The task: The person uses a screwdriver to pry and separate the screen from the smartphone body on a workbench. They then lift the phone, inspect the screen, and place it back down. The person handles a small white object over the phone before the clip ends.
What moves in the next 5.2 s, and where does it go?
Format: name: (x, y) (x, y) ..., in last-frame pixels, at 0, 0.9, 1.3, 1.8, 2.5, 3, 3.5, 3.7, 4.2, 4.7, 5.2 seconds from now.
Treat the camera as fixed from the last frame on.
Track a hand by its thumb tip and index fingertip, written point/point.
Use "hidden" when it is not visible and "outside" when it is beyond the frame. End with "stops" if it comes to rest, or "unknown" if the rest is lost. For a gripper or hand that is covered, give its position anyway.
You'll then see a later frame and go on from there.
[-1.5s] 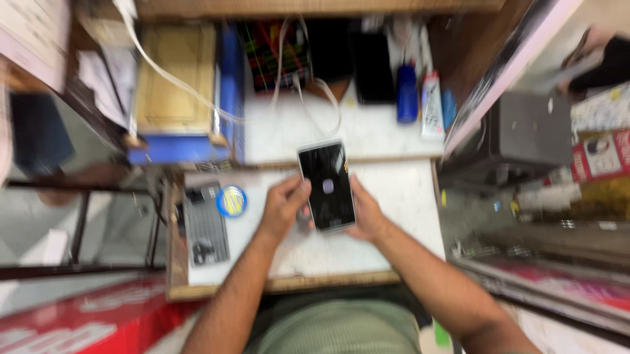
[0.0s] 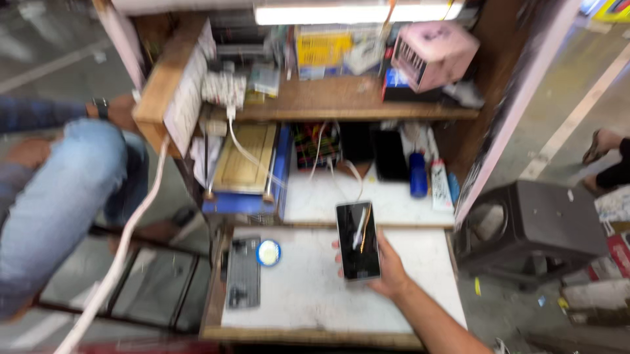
black smartphone with cracked screen: (358, 241) (351, 245) (350, 247) (346, 243) (357, 240) (354, 244) (350, 244) (346, 247) (355, 274) stops
right hand: (377, 217)/(336, 217) (368, 221)/(328, 227) (368, 222)/(326, 228) (366, 223)/(327, 224) (374, 212)/(330, 217) (373, 221)/(330, 229) (372, 218)/(336, 226) (367, 217)/(332, 220) (404, 203)/(393, 203) (385, 214)/(373, 220) (372, 224)/(369, 220)

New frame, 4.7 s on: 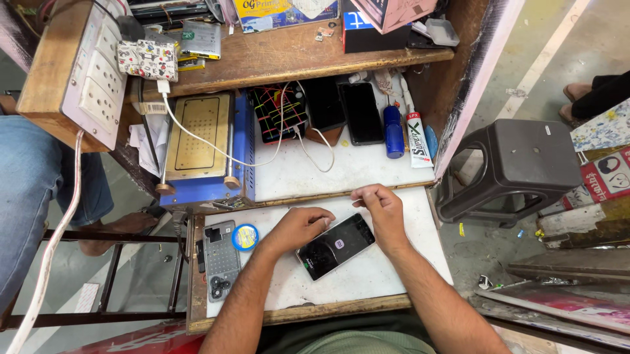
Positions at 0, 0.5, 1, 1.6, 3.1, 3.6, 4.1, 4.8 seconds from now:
left hand: (342, 217)/(346, 215) (328, 207)/(330, 200) (322, 200)/(322, 193) (318, 195)/(320, 187) unknown
right hand: (363, 179)/(351, 186) (351, 190)/(348, 186) (359, 185)/(356, 177) (361, 182)/(358, 173) (355, 172)/(351, 164) (354, 172)/(347, 165) (355, 175)/(351, 168) (340, 263)/(325, 231)

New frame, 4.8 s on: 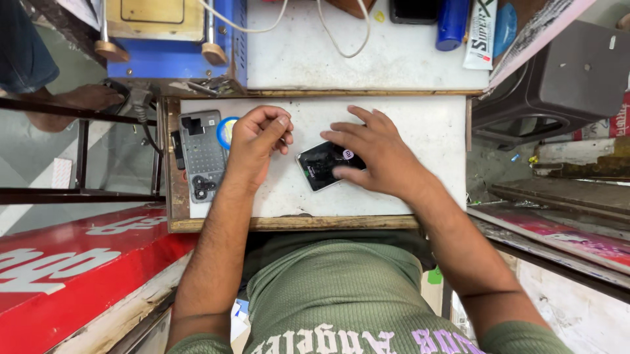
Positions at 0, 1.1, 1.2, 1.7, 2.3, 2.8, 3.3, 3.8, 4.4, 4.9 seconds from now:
small thin white piece: (289, 122) (326, 132) stops
left hand: (288, 114)/(291, 112) (322, 133)/(324, 133) (321, 133)/(323, 132) (323, 140)/(325, 133) (323, 134)/(325, 130) (325, 134)/(327, 131) (322, 134)/(325, 131) (323, 133)/(326, 131) (321, 132)/(323, 126) (323, 132)/(323, 126)
right hand: (340, 173)/(328, 135) (330, 135)/(329, 125) (329, 136)/(330, 127) (335, 135)/(336, 135) (333, 135)/(332, 129) (330, 131)/(328, 125) (329, 132)/(327, 125) (327, 134)/(326, 125) stops

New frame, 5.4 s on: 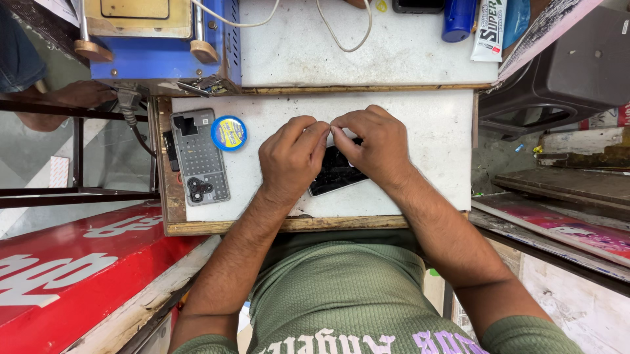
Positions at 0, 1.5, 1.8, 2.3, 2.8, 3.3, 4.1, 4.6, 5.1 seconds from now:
left hand: (327, 132)/(324, 125) (314, 125)/(309, 128) (328, 129)/(326, 121) (320, 129)/(319, 123) (325, 127)/(321, 120) (324, 129)/(322, 122) (316, 128)/(317, 125) (323, 128)/(324, 122) (322, 128)/(325, 124)
right hand: (332, 126)/(335, 123) (338, 123)/(339, 120) (334, 129)/(334, 125) (334, 124)/(332, 113) (330, 127)/(330, 121) (333, 127)/(335, 121) (343, 117)/(346, 118) (325, 126)/(325, 115) (326, 126)/(324, 118)

